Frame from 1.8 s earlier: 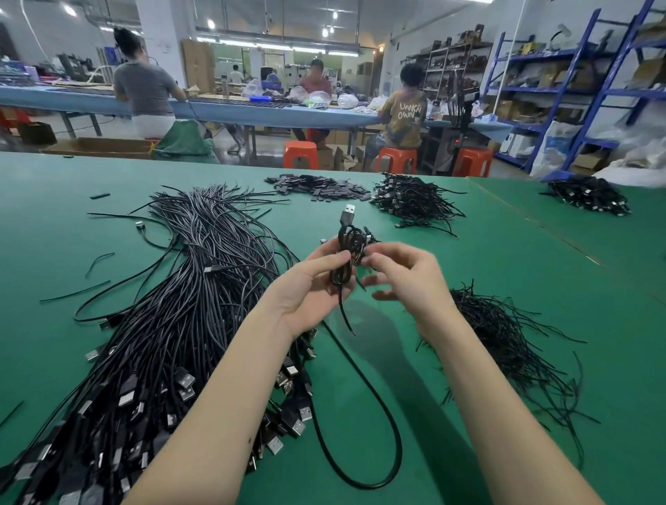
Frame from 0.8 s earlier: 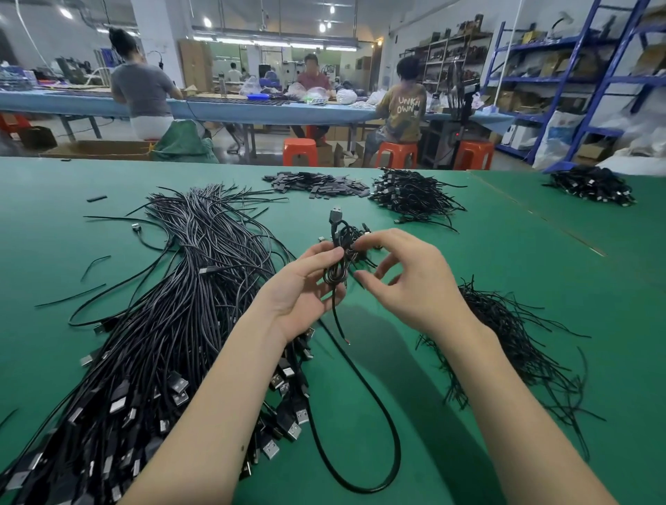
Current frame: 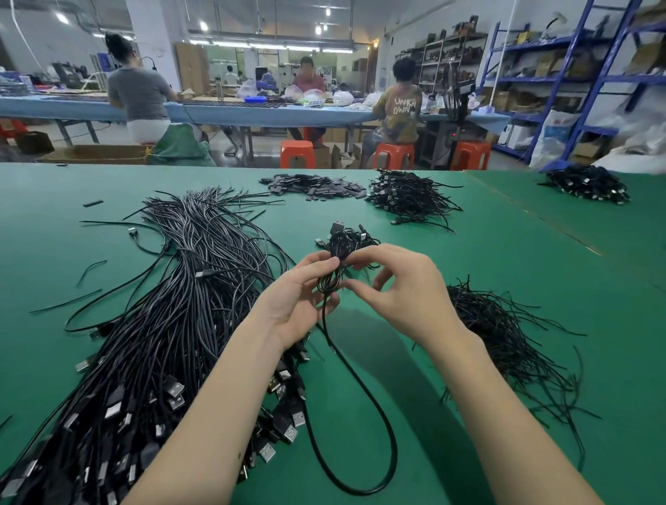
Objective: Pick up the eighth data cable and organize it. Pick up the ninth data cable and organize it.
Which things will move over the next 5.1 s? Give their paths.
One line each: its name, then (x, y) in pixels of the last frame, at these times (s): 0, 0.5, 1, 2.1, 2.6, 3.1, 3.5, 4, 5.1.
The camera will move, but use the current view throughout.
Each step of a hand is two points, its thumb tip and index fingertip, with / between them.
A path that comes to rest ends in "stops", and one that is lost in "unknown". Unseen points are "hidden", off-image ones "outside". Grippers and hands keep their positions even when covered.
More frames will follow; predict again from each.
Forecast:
black USB data cable: (333, 271) (337, 273) (337, 271) (328, 265) (343, 248) (344, 251) (344, 251) (344, 251) hidden
black USB data cable: (393, 444) (393, 444) (393, 444) (393, 444) (393, 444) (393, 444) (384, 460) (449, 418) (428, 439)
left hand: (342, 267)/(333, 257) (347, 271)/(339, 260) (344, 274)/(338, 262) (334, 254)/(328, 253) (343, 237)/(338, 238) (351, 269)/(353, 287) (322, 257)/(334, 282) (377, 299)/(355, 325) unknown
right hand: (345, 282)/(346, 265) (345, 271)/(346, 281) (349, 277)/(351, 284) (358, 273)/(346, 301) (360, 279)/(348, 304) (341, 302)/(344, 322) (318, 357)/(330, 351) (383, 344)/(390, 352) (272, 296)/(279, 291)

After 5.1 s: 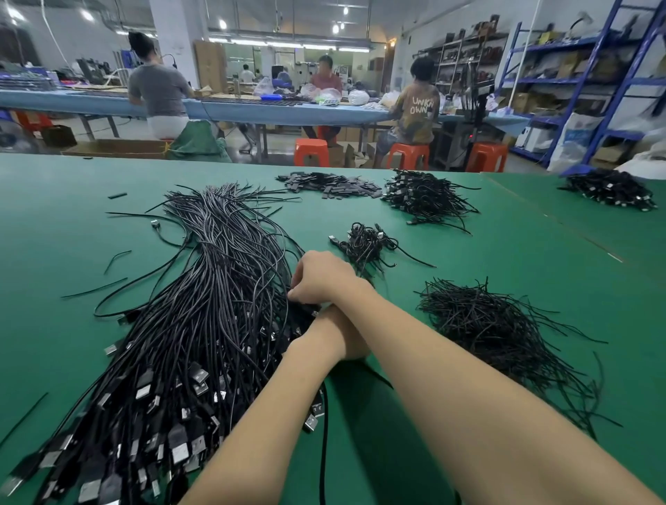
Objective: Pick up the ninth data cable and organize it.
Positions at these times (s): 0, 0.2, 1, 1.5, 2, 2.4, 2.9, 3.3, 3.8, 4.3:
black USB data cable: (297, 300) (311, 289) (390, 258) (389, 292) (384, 302) (428, 302) (363, 276) (393, 270) (349, 259) (375, 275)
right hand: (291, 291)/(296, 286) (305, 268)/(304, 268) (420, 215)/(389, 230) (401, 272)/(388, 322) (407, 285)/(401, 290) (411, 237)/(402, 232) (389, 310)/(386, 299) (398, 257)/(392, 253) (375, 326)/(372, 316) (402, 264)/(385, 261)

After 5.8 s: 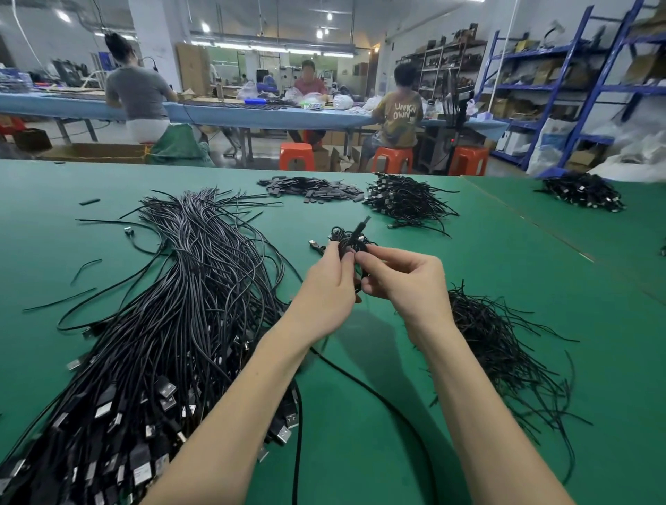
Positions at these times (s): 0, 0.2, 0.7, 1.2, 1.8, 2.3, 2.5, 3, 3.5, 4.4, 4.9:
black USB data cable: (352, 266) (351, 268) (364, 269) (371, 276) (373, 276) (372, 276) (370, 275) (369, 276) (356, 272) (346, 260) (376, 273)
black twist tie: hidden hidden hidden hidden hidden (424, 290) (419, 282) (437, 268) (378, 242) (366, 256) (384, 266)
left hand: (349, 250)/(353, 265) (350, 254)/(359, 269) (356, 271)/(371, 251) (363, 269)/(365, 276) (363, 276)/(367, 279) (360, 276)/(365, 280) (360, 276)/(363, 279) (360, 278)/(363, 278) (352, 267)/(355, 269) (338, 248)/(346, 250) (372, 268)/(368, 273)
right hand: (357, 255)/(362, 250) (355, 265)/(357, 260) (353, 255)/(355, 255) (378, 248)/(382, 255) (436, 283)/(435, 274) (427, 291)/(425, 287) (423, 279)/(421, 279) (433, 258)/(434, 253) (392, 236)/(389, 235) (375, 253)/(375, 251) (388, 266)/(387, 247)

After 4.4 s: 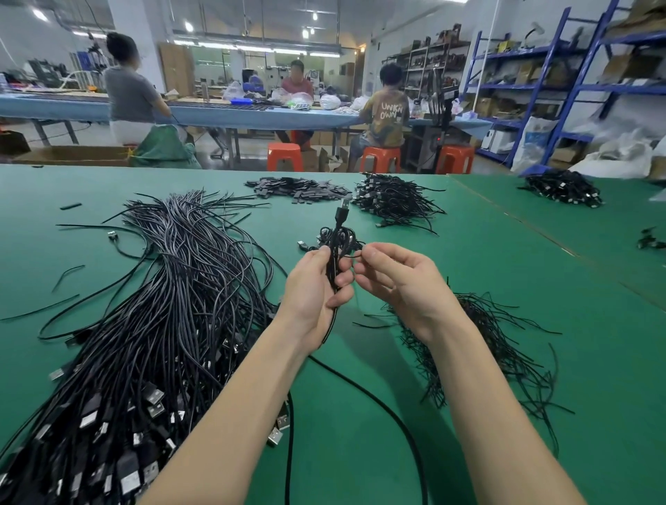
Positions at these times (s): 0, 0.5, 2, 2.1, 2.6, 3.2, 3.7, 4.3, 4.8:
black USB data cable: (335, 260) (365, 272) (350, 252) (347, 256) (335, 272) (353, 266) (335, 270) (331, 269) (338, 266)
black twist tie: (355, 256) (373, 265) (360, 243) (355, 244) (341, 261) (360, 272) (342, 265) (340, 267) (349, 263)
left hand: (327, 249)/(334, 250) (361, 267)/(357, 273) (357, 248)/(358, 243) (342, 238)/(351, 243) (341, 265)/(348, 264) (358, 274)/(350, 264) (342, 264)/(334, 260) (336, 261)/(330, 259) (347, 263)/(337, 256)
right hand: (363, 252)/(363, 251) (376, 266)/(376, 246) (363, 247)/(365, 243) (360, 248)/(363, 243) (347, 261)/(346, 257) (358, 276)/(357, 274) (349, 266)/(346, 264) (342, 271)/(343, 252) (348, 266)/(351, 272)

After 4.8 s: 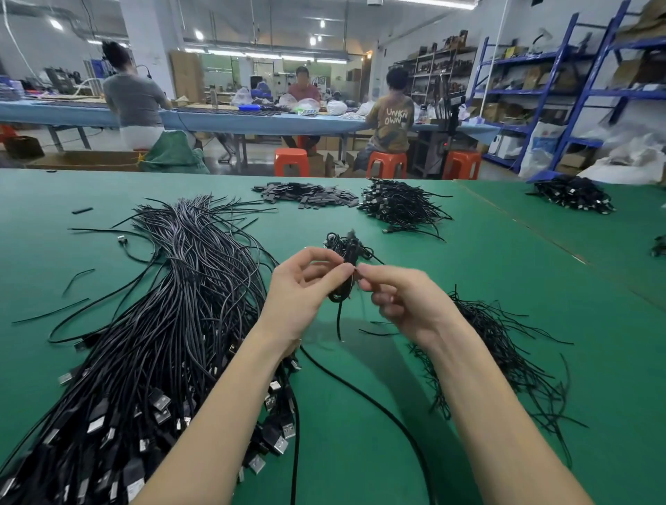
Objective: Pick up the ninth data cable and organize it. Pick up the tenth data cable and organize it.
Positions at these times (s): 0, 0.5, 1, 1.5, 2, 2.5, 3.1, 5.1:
black USB data cable: (344, 273) (335, 276) (335, 273) (342, 265) (329, 272) (346, 268) (314, 256) (337, 254)
black USB data cable: (414, 446) (414, 446) (414, 446) (414, 446) (414, 446) (414, 446) (414, 446) (392, 427)
black twist tie: (355, 270) (344, 272) (343, 274) (351, 271) (337, 269) (353, 275) hidden hidden
left hand: (353, 270)/(344, 263) (340, 267)/(335, 267) (339, 268)/(333, 268) (344, 268)/(336, 270) (328, 261)/(321, 265) (345, 272)/(337, 272) (314, 245)/(305, 247) (370, 331)/(367, 336)
right hand: (354, 273)/(357, 279) (347, 275)/(352, 273) (348, 279)/(350, 272) (347, 275)/(350, 279) (342, 274)/(346, 262) (353, 281)/(350, 283) (351, 289)/(341, 308) (316, 296)/(315, 306)

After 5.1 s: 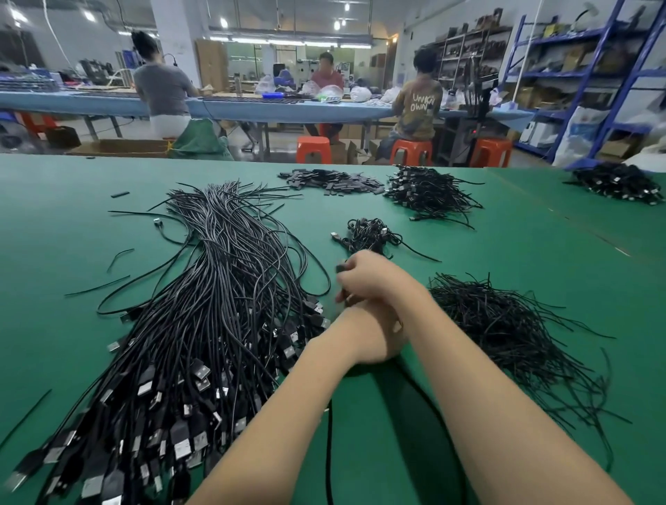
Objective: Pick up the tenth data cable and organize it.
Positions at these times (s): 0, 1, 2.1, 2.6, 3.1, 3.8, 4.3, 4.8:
black USB data cable: (429, 406) (429, 384) (383, 294) (404, 289) (381, 272) (366, 271) (398, 289) (399, 304)
left hand: (399, 316)/(396, 321) (374, 241)/(370, 260) (346, 225)/(384, 236) (370, 238)/(390, 273) (347, 222)/(387, 225) (316, 211)/(313, 224) (383, 259)/(386, 299) (390, 302)/(370, 324)
right hand: (345, 280)/(343, 290) (373, 268)/(362, 286) (400, 313)/(399, 297) (382, 264)/(378, 261) (375, 317)/(380, 325) (398, 347)/(393, 351) (409, 275)/(406, 301) (417, 307)/(401, 289)

